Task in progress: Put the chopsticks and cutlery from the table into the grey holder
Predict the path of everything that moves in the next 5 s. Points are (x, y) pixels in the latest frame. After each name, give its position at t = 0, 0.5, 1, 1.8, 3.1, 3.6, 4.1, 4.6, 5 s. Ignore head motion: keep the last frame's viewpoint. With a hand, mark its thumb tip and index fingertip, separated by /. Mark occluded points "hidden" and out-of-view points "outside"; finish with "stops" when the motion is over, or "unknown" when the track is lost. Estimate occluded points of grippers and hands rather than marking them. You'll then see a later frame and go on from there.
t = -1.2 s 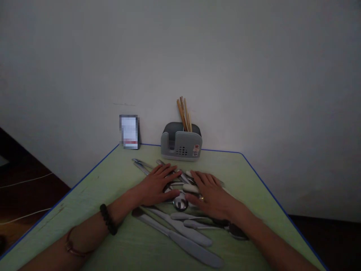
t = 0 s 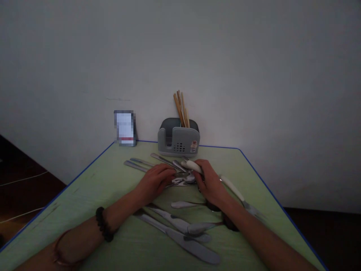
cream-handled fork: (193, 166) (192, 175) (196, 173) (189, 182) (185, 174) (189, 172) (188, 151) (174, 111) (165, 126)
left hand: (172, 176)/(177, 175) (168, 176)/(181, 175) (172, 176)/(178, 173) (173, 176)/(176, 169) (173, 175)/(175, 176) (171, 173)/(175, 173) (167, 164)/(171, 165) (165, 166)/(170, 164) (164, 167)/(170, 166)
right hand: (195, 171)/(192, 164) (195, 174)/(187, 164) (199, 178)/(187, 171) (186, 187)/(179, 178) (188, 177)/(190, 170) (192, 173)/(194, 167) (196, 147)/(197, 142) (170, 111)/(172, 106) (166, 125)/(164, 121)

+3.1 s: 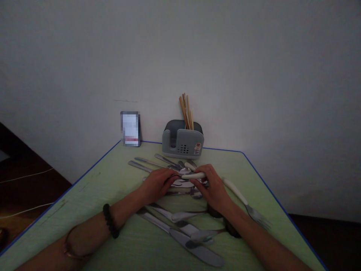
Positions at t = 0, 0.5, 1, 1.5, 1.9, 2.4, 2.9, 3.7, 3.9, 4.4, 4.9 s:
cream-handled fork: (188, 176) (192, 174) (193, 154) (180, 114) (170, 128) (170, 128) (168, 125) (168, 129) stops
left hand: (177, 177)/(179, 178) (175, 174)/(179, 175) (171, 165)/(175, 167) (169, 167)/(174, 165) (168, 169)/(174, 167) (169, 169)/(174, 168) (169, 170)/(174, 169) (176, 177)/(180, 169) (177, 181)/(182, 169) (178, 184)/(183, 168) (179, 185)/(180, 168)
right hand: (192, 179)/(194, 172) (196, 176)/(198, 170) (201, 149)/(203, 145) (176, 114)/(178, 109) (171, 127)/(169, 123) (170, 126)/(169, 124) (168, 120)/(165, 118) (219, 182)/(213, 167) (218, 186)/(211, 174) (199, 177)/(191, 171) (225, 192)/(216, 179)

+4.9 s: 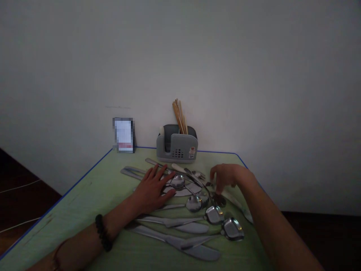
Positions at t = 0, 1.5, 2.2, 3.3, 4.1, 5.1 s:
cream-handled fork: (238, 205) (181, 161) (173, 160) (191, 156) (192, 164) (198, 140)
left hand: (174, 191)/(175, 172) (172, 185)/(174, 166) (164, 172)/(168, 171) (172, 186)/(176, 174) (174, 191)/(178, 177) (182, 162)/(184, 156)
right hand: (220, 194)/(211, 181) (181, 152)/(186, 149) (181, 153)/(181, 151) (194, 151)/(194, 148) (194, 156)/(194, 154) (200, 137)/(202, 138)

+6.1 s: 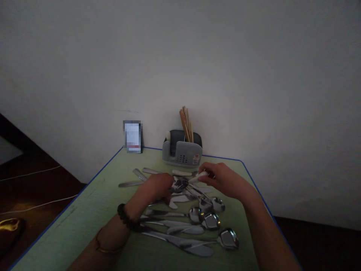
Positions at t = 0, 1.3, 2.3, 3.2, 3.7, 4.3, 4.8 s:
cream-handled fork: (193, 179) (207, 176) (211, 175) (195, 164) (190, 166) (181, 142) (174, 134)
steel table knife: (169, 202) (170, 209) hidden hidden (156, 201) stops
left hand: (167, 197)/(168, 190) (182, 193)/(183, 180) (177, 197)/(178, 186) (173, 192)/(179, 188) (173, 175)/(167, 176) (165, 153)/(161, 160) (163, 144)/(164, 139)
right hand: (200, 177)/(200, 175) (212, 172)/(213, 173) (214, 171)/(215, 172) (204, 161)/(203, 155) (196, 165)/(197, 160) (187, 140)/(184, 133) (172, 126)/(172, 124)

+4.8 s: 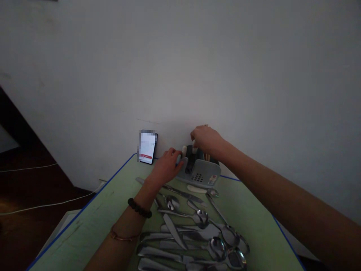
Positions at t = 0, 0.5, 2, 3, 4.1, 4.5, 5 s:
cream-handled utensil: (200, 190) (200, 190) (200, 190) (200, 190) (209, 209) (208, 208) hidden
steel table knife: (170, 224) (170, 224) hidden hidden (169, 211) hidden hidden
small steel spoon: (195, 217) (195, 217) (203, 223) (209, 228) (183, 210) (173, 218) (162, 228)
left hand: (182, 161)/(181, 154) (183, 164)/(182, 160) (187, 226)/(188, 201) (189, 227)/(195, 215) (164, 202)/(164, 200) (158, 206)/(157, 206) (163, 207)/(164, 200)
right hand: (195, 143)/(194, 140) (188, 147)/(186, 144) (209, 220)/(205, 201) (212, 215)/(208, 199) (221, 225)/(216, 221) (219, 221)/(212, 220) (213, 218)/(207, 215)

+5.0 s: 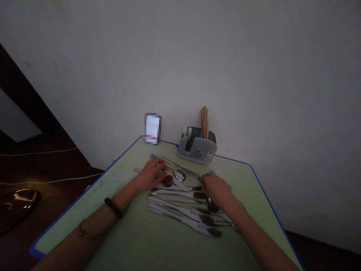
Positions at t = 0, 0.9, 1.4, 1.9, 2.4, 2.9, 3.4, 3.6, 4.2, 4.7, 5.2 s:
small steel spoon: (165, 180) (160, 175) (181, 179) (181, 179) (181, 179) (181, 179) (181, 179) (181, 179) hidden hidden hidden
left hand: (166, 174)/(167, 170) (169, 182)/(169, 175) (170, 184)/(175, 180) (176, 190)/(186, 187) (187, 182)/(191, 178) (182, 182)/(188, 172) unknown
right hand: (208, 184)/(203, 182) (195, 168)/(195, 167) (202, 186)/(200, 171) (210, 198)/(204, 177) (220, 196)/(213, 182) (216, 189)/(209, 188) (212, 187)/(212, 187) (210, 188)/(209, 184) (213, 186)/(211, 187) (218, 187)/(215, 188) (218, 184)/(213, 182)

